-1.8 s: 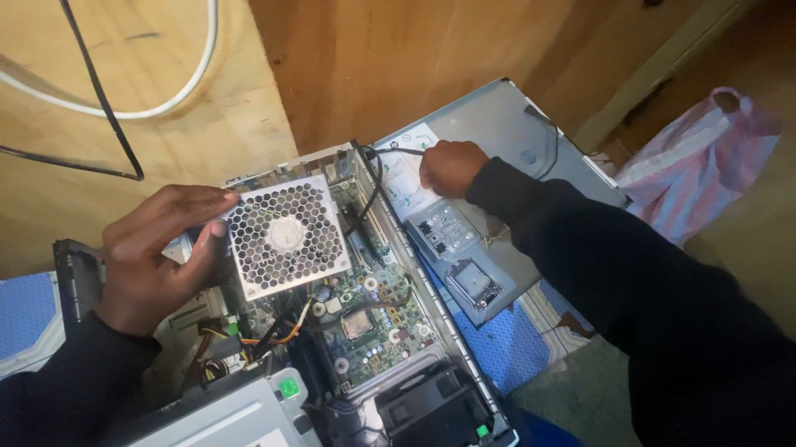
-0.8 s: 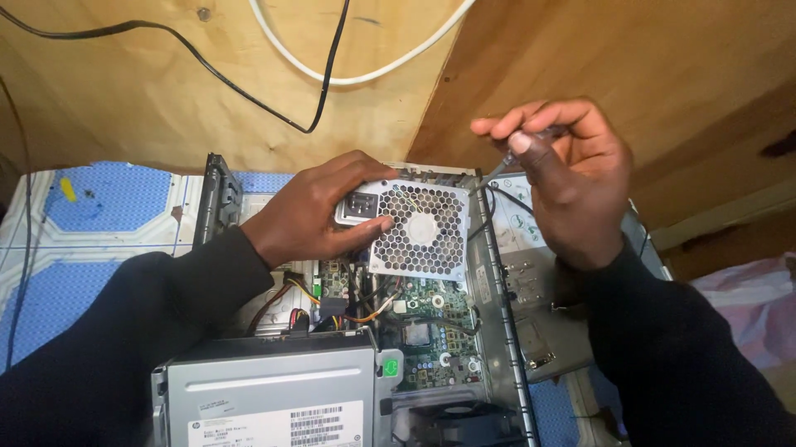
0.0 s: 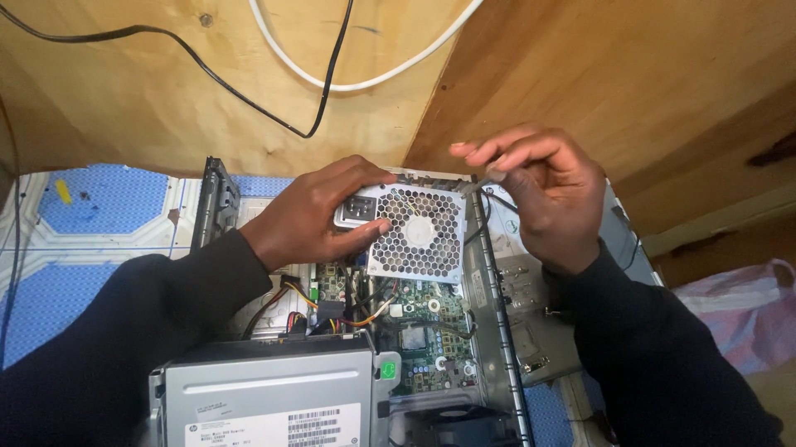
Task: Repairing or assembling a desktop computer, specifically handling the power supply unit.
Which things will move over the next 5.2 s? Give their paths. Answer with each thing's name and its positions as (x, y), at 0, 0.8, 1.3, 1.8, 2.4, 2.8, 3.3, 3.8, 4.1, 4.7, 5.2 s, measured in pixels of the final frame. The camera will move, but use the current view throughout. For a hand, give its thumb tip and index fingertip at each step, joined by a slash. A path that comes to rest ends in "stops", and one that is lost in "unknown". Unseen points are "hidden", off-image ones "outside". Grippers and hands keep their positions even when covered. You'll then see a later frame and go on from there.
clear-handled screwdriver: (494, 178) (492, 181) (474, 188) (481, 187) (462, 182) (466, 183) (467, 184) (490, 172) (477, 181) (465, 188) (475, 185)
left hand: (385, 229)/(393, 180) (384, 230)/(388, 183) (382, 226)/(390, 180) (377, 220)/(391, 184) (386, 215)/(393, 176) (384, 211)/(396, 177) (384, 210)/(399, 179) (382, 212)/(393, 177) (379, 213)/(390, 177) stops
right hand: (499, 165)/(503, 166) (491, 172)/(508, 169) (477, 194)/(493, 186) (496, 195)/(518, 189) (495, 124)/(476, 162) (549, 91)/(519, 151) (545, 99)/(540, 159) (515, 113)/(482, 136) (480, 141)/(509, 151) (470, 185)/(498, 179) (486, 195)/(498, 185)

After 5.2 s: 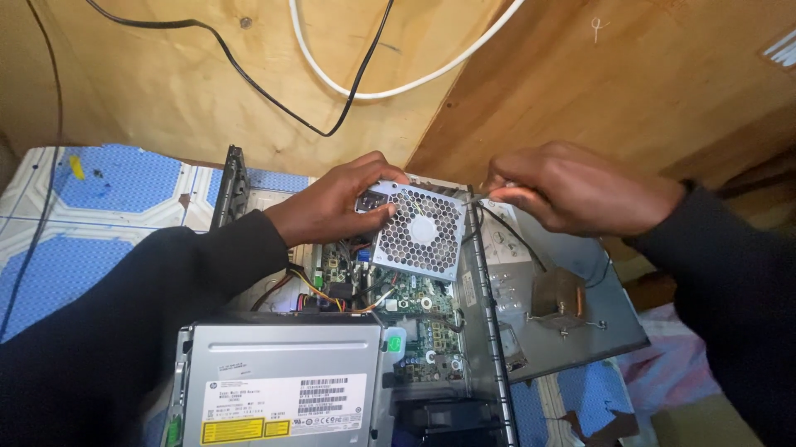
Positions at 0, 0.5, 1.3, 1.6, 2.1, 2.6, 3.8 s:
right hand: (497, 202)/(506, 195) (506, 188)/(541, 188) (531, 205)/(499, 193) (511, 205)/(505, 183) (491, 186)/(501, 181) (489, 191)/(499, 195) (509, 175)/(501, 176)

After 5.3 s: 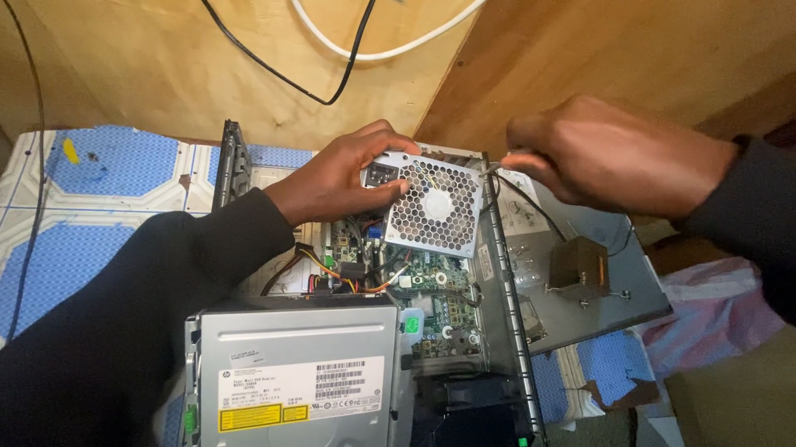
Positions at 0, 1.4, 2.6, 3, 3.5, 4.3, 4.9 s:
silver power supply unit with honeycomb fan grille: (428, 204) (442, 196) (444, 208) stops
clear-handled screwdriver: (500, 165) (544, 143) (520, 141) (515, 136) (505, 142) (516, 146) (519, 148)
left hand: (405, 189)/(419, 156) (484, 181)/(480, 152) (499, 162)/(497, 149) (495, 158)/(492, 155) (497, 160)/(493, 156) (497, 164)/(488, 160) (497, 160)/(497, 155)
right hand: (507, 166)/(538, 166) (532, 142)/(539, 139) (523, 118)/(526, 130) (527, 117)/(555, 144) (513, 110)/(538, 139) (529, 129)/(558, 142) (531, 133)/(554, 144)

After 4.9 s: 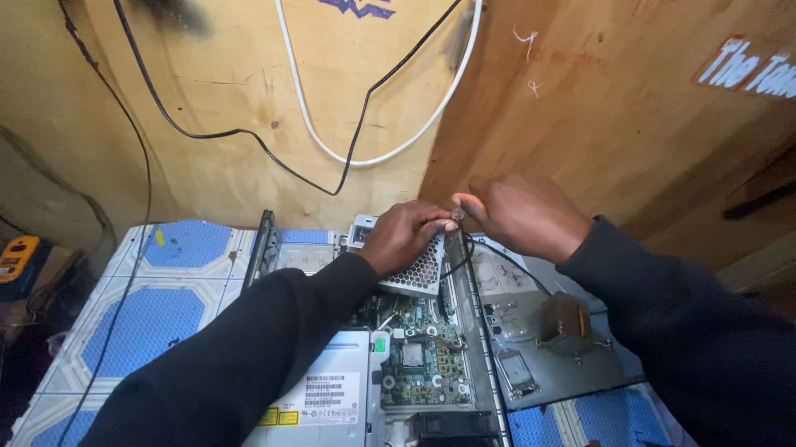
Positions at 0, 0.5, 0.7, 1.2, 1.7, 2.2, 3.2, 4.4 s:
clear-handled screwdriver: (458, 215) (458, 216) (459, 223) (458, 220) (461, 217) (459, 222) (463, 224) (503, 214)
left hand: (449, 226)/(452, 223) (451, 230)/(452, 228) (451, 232)/(452, 227) (455, 235)/(446, 231) (451, 229)/(457, 225) (455, 234)/(452, 228) (442, 239)/(452, 219) (442, 241)/(449, 235)
right hand: (460, 203)/(488, 211) (462, 222)/(468, 206) (460, 217)/(480, 202) (486, 221)/(464, 206) (464, 209)/(505, 219) (486, 236)/(466, 211) (469, 215)/(473, 205) (495, 217)/(495, 204)

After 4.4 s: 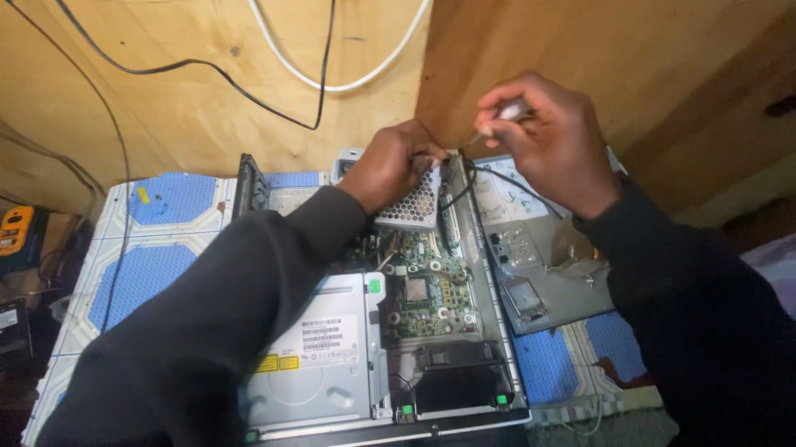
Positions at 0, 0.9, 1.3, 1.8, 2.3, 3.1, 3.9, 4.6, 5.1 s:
silver power supply unit with honeycomb fan grille: (407, 197) (412, 202) (387, 189) stops
clear-handled screwdriver: (498, 119) (475, 164) (460, 174) (438, 188) (453, 196) (440, 209) (419, 217) (418, 214) (410, 194)
left hand: (432, 161)/(439, 153) (442, 160)/(448, 165) (385, 217)/(383, 157) (395, 239)/(382, 155) (393, 239)/(379, 155) (394, 239)/(381, 155) (392, 239)/(379, 158) (395, 237)/(381, 155) (371, 231)/(362, 146)
right hand: (488, 123)/(488, 108) (462, 165)/(461, 163) (505, 205)/(507, 202) (435, 193)/(437, 177) (444, 199)/(454, 179) (434, 215)/(449, 200) (429, 218)/(438, 211) (420, 226)/(431, 213) (417, 209)/(410, 187)

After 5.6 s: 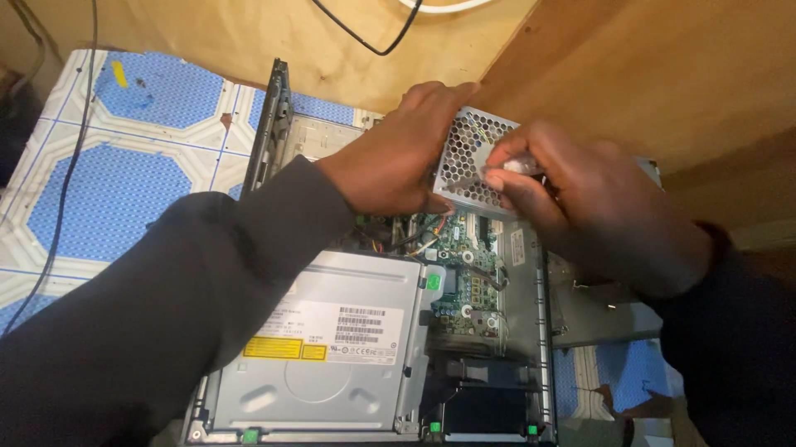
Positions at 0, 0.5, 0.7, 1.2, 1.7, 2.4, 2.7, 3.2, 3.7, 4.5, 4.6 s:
silver power supply unit with honeycomb fan grille: (475, 158) (468, 153) (467, 152) (464, 151) (462, 147) (462, 139) (456, 155) (460, 159) (481, 167) (484, 158) (486, 161)
clear-handled screwdriver: (505, 170) (489, 167) (484, 166) (478, 162) (453, 170) (454, 161) (442, 154) (450, 155) (480, 128) (477, 138) (477, 141)
left hand: (451, 211)/(476, 82) (445, 210)/(469, 75) (445, 211)/(467, 76) (453, 209)/(469, 74) (451, 202)/(474, 85) (457, 199)/(468, 81) (455, 204)/(485, 120) (458, 202)/(487, 149) (460, 169)/(478, 156) (457, 175)/(472, 168) (455, 173)/(470, 167)
right hand: (493, 189)/(502, 171) (480, 180)/(494, 162) (472, 183)/(492, 167) (469, 176)/(489, 152) (460, 180)/(482, 174) (466, 172)/(469, 160) (450, 153)/(481, 132) (471, 159)/(472, 150) (477, 142)/(485, 130) (485, 155)/(532, 140) (483, 147)/(536, 136)

